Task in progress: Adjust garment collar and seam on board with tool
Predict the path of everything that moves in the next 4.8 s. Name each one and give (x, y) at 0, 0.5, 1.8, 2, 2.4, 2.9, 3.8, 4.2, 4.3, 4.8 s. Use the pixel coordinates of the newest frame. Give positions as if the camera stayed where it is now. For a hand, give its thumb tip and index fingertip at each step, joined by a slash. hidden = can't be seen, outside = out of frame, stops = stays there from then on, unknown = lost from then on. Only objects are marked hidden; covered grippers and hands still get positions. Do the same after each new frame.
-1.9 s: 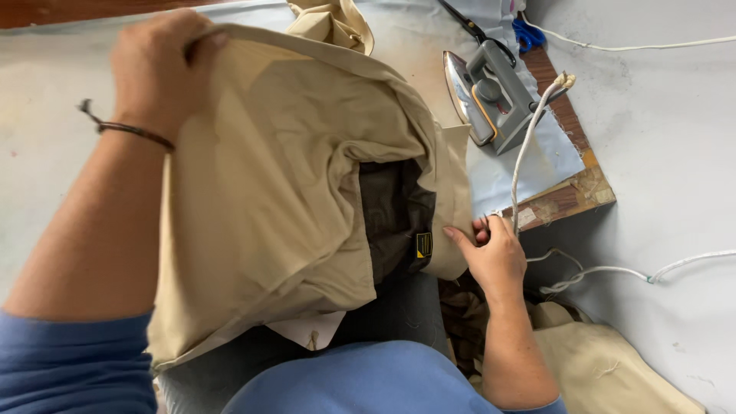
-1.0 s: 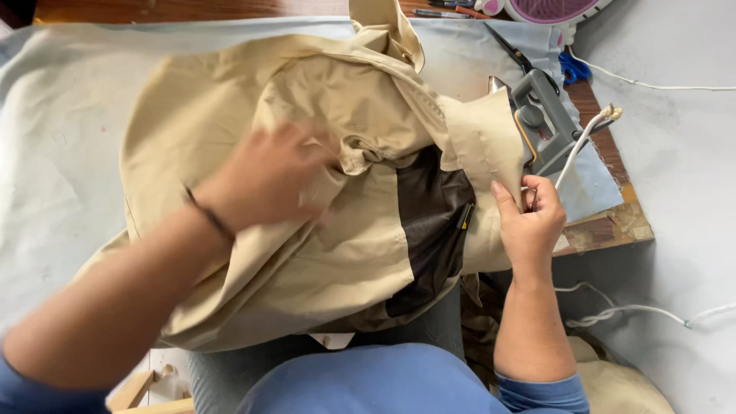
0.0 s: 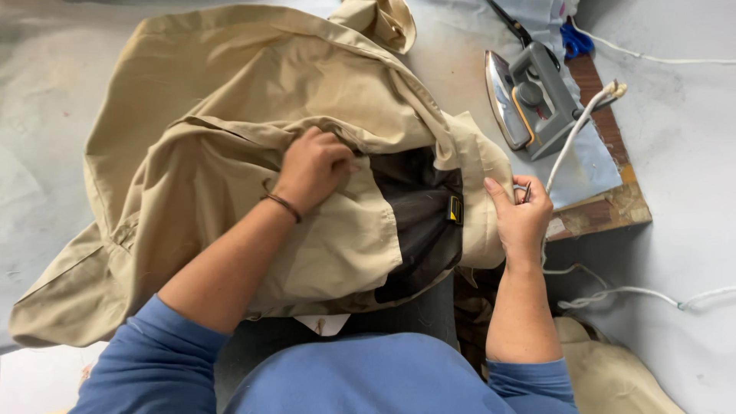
khaki long-sleeved shirt: (270, 167) (266, 174) (267, 183) (263, 185) (264, 183) (264, 182) (271, 181) (290, 180) (279, 179) (256, 187)
small black thread snips: (524, 193) (443, 205) (412, 227) (408, 230) (407, 235) hidden hidden hidden hidden (399, 274)
left hand: (351, 171)/(351, 167) (369, 204)/(385, 190) (361, 240)/(363, 238) (362, 236)/(358, 236) (349, 243)/(342, 243) (365, 227)/(354, 228) (251, 249)/(262, 251) (75, 283)/(60, 284) (193, 272)/(191, 263) (325, 232)/(334, 230)
right hand: (491, 189)/(510, 189) (425, 192)/(429, 190) (389, 232)/(392, 243) (387, 233)/(393, 242) (385, 238)/(393, 245) (385, 242)/(381, 222) (396, 234)/(398, 224) (495, 201)/(510, 201) (483, 211)/(501, 212) (375, 283)/(371, 251)

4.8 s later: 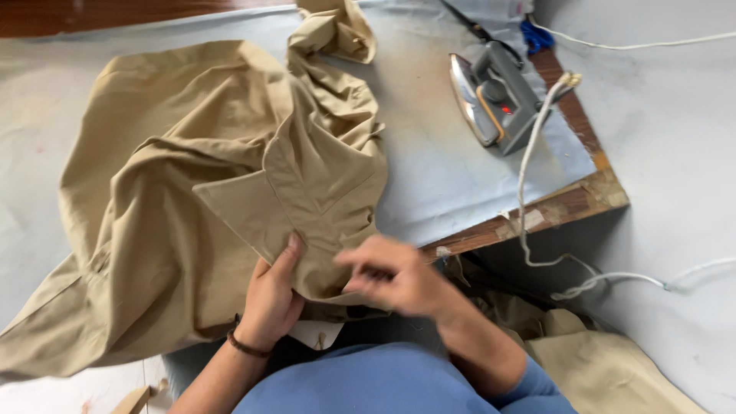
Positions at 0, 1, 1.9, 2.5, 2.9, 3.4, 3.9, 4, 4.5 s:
khaki long-sleeved shirt: (224, 201) (181, 195) (182, 195) (181, 199) (181, 201) (186, 202) (162, 241) (160, 241) (146, 221)
small black thread snips: (370, 274) (335, 194) (318, 201) (295, 203) (294, 204) (328, 201) (318, 181) (294, 194) (285, 204)
left hand: (297, 240)/(309, 237) (267, 187)/(278, 200) (278, 208)/(290, 208) (278, 213)/(291, 216) (275, 215)/(288, 221) (264, 223)/(276, 216) (254, 242)/(268, 225) (248, 239)/(261, 221) (291, 208)/(279, 196)
right hand: (347, 286)/(341, 254) (287, 209)/(298, 182) (314, 210)/(310, 185) (304, 213)/(300, 202) (301, 214)/(297, 200) (299, 198)/(300, 207) (275, 198)/(278, 172) (259, 216)/(262, 186) (255, 196)/(280, 197)

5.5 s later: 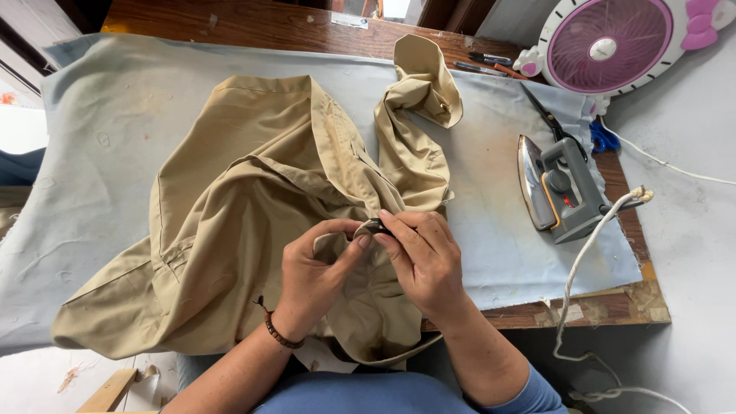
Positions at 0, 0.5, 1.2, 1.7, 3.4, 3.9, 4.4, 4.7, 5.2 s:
khaki long-sleeved shirt: (265, 219) (267, 223) (266, 217) (275, 218) (233, 225) (181, 230) (184, 252) (163, 235) (185, 230)
small black thread snips: (378, 227) (383, 230) (408, 227) (398, 246) (461, 207) (428, 205) (512, 184) (478, 224) (385, 246)
left hand: (370, 244)/(364, 233) (371, 251)/(368, 242) (366, 255)/(379, 260) (367, 258)/(373, 261) unknown
right hand: (379, 238)/(381, 218) (385, 241)/(384, 225) (418, 236)/(406, 216) (400, 252)/(396, 241) (433, 211)/(438, 213) (413, 203)/(419, 183) (494, 191)/(496, 189) (462, 218)/(462, 210) (368, 249)/(372, 234)

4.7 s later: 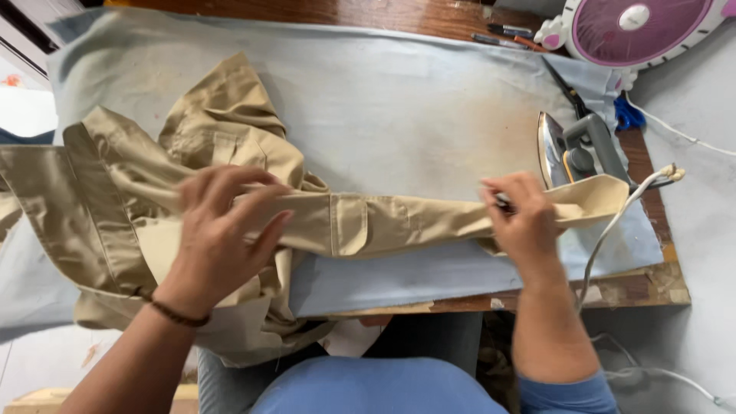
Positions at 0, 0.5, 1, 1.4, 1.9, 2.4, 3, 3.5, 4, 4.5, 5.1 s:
khaki long-sleeved shirt: (184, 213) (204, 208) (202, 212) (200, 210) (194, 217) (197, 206) (197, 204) (198, 211) (196, 218) (186, 220) (251, 194)
small black thread snips: (503, 202) (404, 224) (403, 221) (405, 222) (375, 203) (383, 202) (379, 213) (351, 201) (402, 165) (382, 164) (682, 246)
left hand: (295, 211)/(288, 192) (356, 234)/(336, 232) (314, 244)/(308, 254) (342, 263)/(338, 237) (344, 227)/(338, 211) (331, 211)/(327, 213) (304, 208)/(296, 224) (316, 248)/(324, 247) (304, 269)/(317, 270) (280, 269)/(288, 252) (281, 229)/(274, 231)
right hand: (486, 196)/(486, 188) (386, 227)/(391, 212) (391, 222)/(392, 211) (391, 224)/(393, 212) (349, 214)/(352, 196) (356, 214)/(361, 192) (349, 226)/(359, 200) (331, 218)/(336, 202) (369, 166)/(372, 174) (357, 161)/(359, 167) (690, 219)/(714, 204)

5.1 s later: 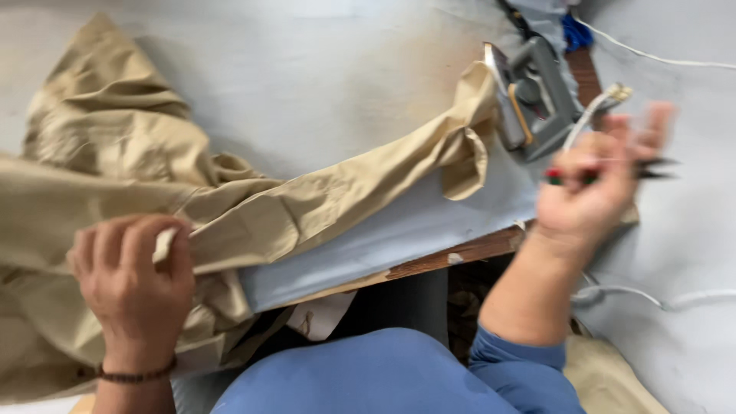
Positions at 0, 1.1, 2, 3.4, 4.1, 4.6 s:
khaki long-sleeved shirt: (138, 195) (147, 220) (178, 206) (119, 197) (143, 206) (138, 217)
small black thread snips: (621, 171) hidden (539, 157) (461, 161) (491, 186) (470, 198)
left hand: (190, 229)/(181, 234) (302, 249)/(315, 227) (61, 169)/(66, 180) (277, 253)/(278, 202) (350, 137)/(359, 156) (326, 143)/(352, 152)
right hand: (628, 142)/(650, 122) (356, 179)/(354, 181) (500, 158)/(509, 144) (431, 170)/(427, 162) (455, 187)/(446, 175) (435, 222)/(442, 204)

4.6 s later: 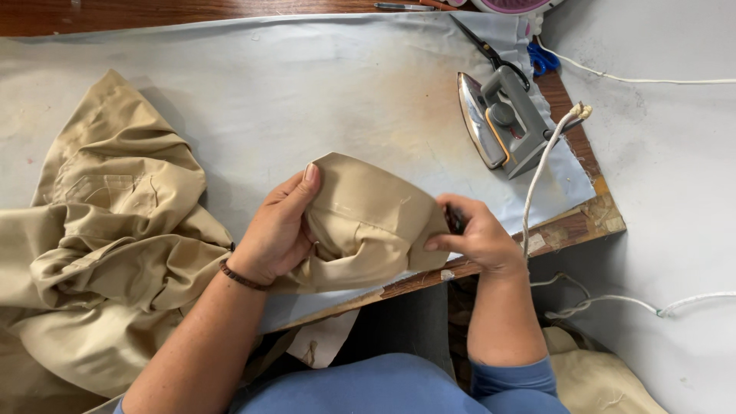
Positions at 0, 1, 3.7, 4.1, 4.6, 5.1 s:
khaki long-sleeved shirt: (144, 253) (141, 264) (166, 265) (142, 265) (164, 249) (198, 205)
small black thread snips: (453, 220) (400, 248) hidden (470, 174) (422, 176) (386, 177)
left hand: (317, 177)/(341, 183) (347, 228)/(358, 241) outside outside outside (209, 246)/(203, 254)
right hand: (422, 245)/(427, 227) (369, 234)/(369, 234) (415, 326)/(431, 280) (458, 145)/(466, 138) (216, 223)/(215, 208) (390, 192)/(381, 169)

